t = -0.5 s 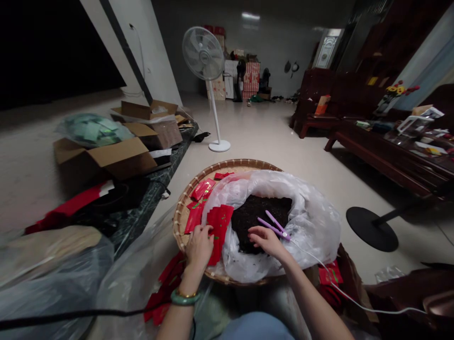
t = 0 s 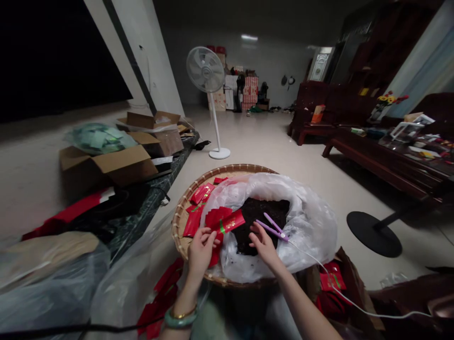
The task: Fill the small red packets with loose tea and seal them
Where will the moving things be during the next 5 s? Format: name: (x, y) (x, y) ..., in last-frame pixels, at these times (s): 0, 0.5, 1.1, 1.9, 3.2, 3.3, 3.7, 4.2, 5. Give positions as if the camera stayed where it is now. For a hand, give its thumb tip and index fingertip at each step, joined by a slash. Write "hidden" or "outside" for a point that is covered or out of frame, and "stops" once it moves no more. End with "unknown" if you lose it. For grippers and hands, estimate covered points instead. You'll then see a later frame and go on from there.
small red packet: (228, 224) (242, 242) (240, 237) (241, 232) (243, 240) (243, 239) (246, 238) (246, 237) (239, 235)
left hand: (216, 232)/(212, 231) (235, 249)/(232, 246) (233, 246)/(229, 246) (233, 242)/(230, 241) (228, 240)/(232, 245) (227, 240)/(228, 237) (242, 248)/(248, 230) (243, 244)/(247, 230) (240, 241)/(239, 227)
right hand: (250, 234)/(251, 223) (256, 237)/(257, 222) (254, 237)/(256, 220) (257, 225)/(255, 223) (251, 236)/(245, 239) (252, 235)/(245, 236) (251, 234)/(244, 241) (254, 230)/(247, 238) (250, 256)/(241, 246)

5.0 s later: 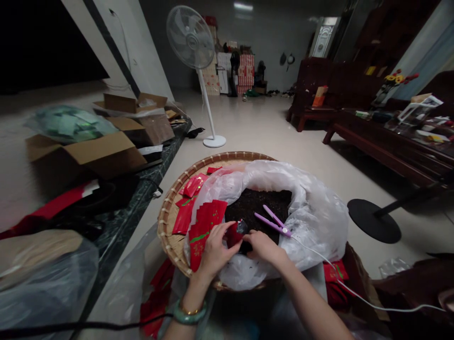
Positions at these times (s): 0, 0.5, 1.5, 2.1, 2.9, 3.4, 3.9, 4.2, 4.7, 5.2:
small red packet: (236, 233) (235, 232) (239, 232) (238, 232) (238, 232) (238, 234) (237, 234) (243, 236) (247, 232) (245, 232)
left hand: (236, 238)/(235, 223) (236, 238)/(235, 223) (243, 237)/(241, 222) (242, 237)/(238, 222) (242, 237)/(238, 222) (242, 237)/(238, 223) (241, 237)/(236, 223) (243, 238)/(238, 223) (244, 237)/(245, 234) (242, 234)/(244, 233)
right hand: (249, 252)/(239, 241) (253, 251)/(244, 244) (251, 227)/(240, 221) (256, 240)/(252, 233) (252, 224)/(241, 217) (250, 223)/(242, 222) (255, 221)/(253, 221) (242, 242)/(242, 226) (250, 228)/(251, 231) (257, 224)/(255, 220)

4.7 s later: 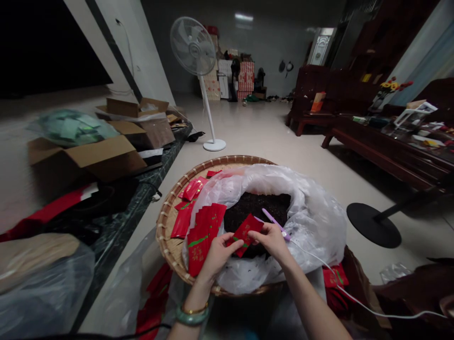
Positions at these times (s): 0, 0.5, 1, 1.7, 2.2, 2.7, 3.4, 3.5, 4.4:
small red packet: (246, 235) (244, 236) (246, 243) (234, 239) (239, 238) (241, 240) (242, 243) (242, 243) (244, 237)
left hand: (243, 241)/(244, 238) (241, 238)/(243, 236) (243, 242)/(245, 242) (229, 236)/(228, 234) (237, 238)/(237, 233) (245, 241)/(245, 238) (244, 242)/(246, 237) (243, 241)/(246, 238) (248, 236)/(249, 234)
right hand: (248, 232)/(250, 235) (256, 228)/(254, 223) (247, 253)/(243, 247) (251, 239)/(252, 237) (245, 231)/(247, 231) (246, 228)/(249, 231) (247, 230)/(242, 229) (246, 230)/(243, 227) (260, 217)/(258, 218)

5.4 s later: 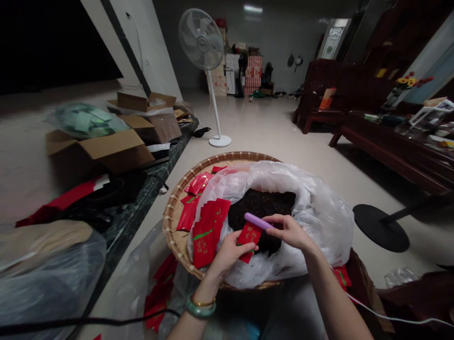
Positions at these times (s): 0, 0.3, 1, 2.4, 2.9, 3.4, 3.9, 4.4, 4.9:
purple heat sealer: (263, 225) (264, 223) (265, 223) (267, 222) (273, 218) (274, 224) stops
small red packet: (203, 244) (203, 244) (203, 244) (203, 244) (203, 244) (203, 244) (203, 244) (202, 243) (243, 233)
left hand: (257, 243)/(254, 237) (247, 229)/(252, 236) (246, 229)/(251, 238) (245, 230)/(249, 238) (247, 231)/(253, 241) (252, 226)/(257, 226) unknown
right hand: (265, 231)/(259, 221) (266, 230)/(260, 220) (266, 230)/(261, 219) (269, 229)/(265, 219) (268, 219)/(265, 221) (254, 237)/(256, 237) (226, 236)/(227, 217) (245, 233)/(242, 228) (256, 225)/(254, 214)

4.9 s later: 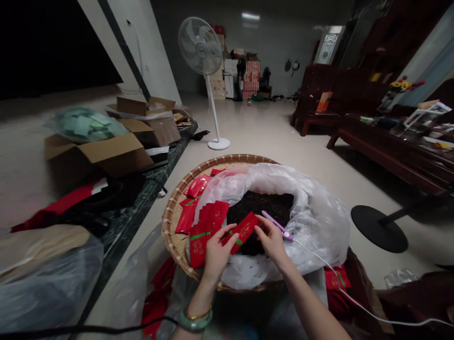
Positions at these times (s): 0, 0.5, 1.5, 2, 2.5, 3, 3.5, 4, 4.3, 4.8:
left hand: (237, 233)/(235, 225) (240, 235)/(239, 229) (244, 243)/(247, 224) (238, 235)/(237, 223) (237, 235)/(235, 223) (237, 235)/(235, 222) (242, 235)/(241, 222) stops
right hand: (255, 226)/(253, 215) (257, 227)/(254, 226) (252, 232)/(243, 233) (252, 241)/(249, 233) (250, 255)/(239, 246) (251, 250)/(243, 244) (255, 222)/(250, 218) (257, 234)/(254, 234) (260, 247)/(255, 246) (258, 219)/(254, 217)

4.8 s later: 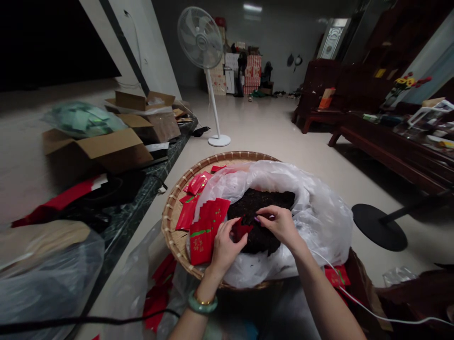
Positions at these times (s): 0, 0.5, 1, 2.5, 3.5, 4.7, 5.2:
left hand: (243, 233)/(240, 219) (244, 233)/(241, 219) (246, 234)/(241, 219) (244, 231)/(238, 215) (243, 233)/(235, 215) (250, 237)/(249, 232) (248, 238)/(247, 234)
right hand: (259, 217)/(254, 215) (253, 218)/(246, 216) (250, 230)/(249, 226) (251, 245)/(250, 234) (250, 242)/(251, 239) (247, 229)/(252, 230) (256, 221)/(254, 218)

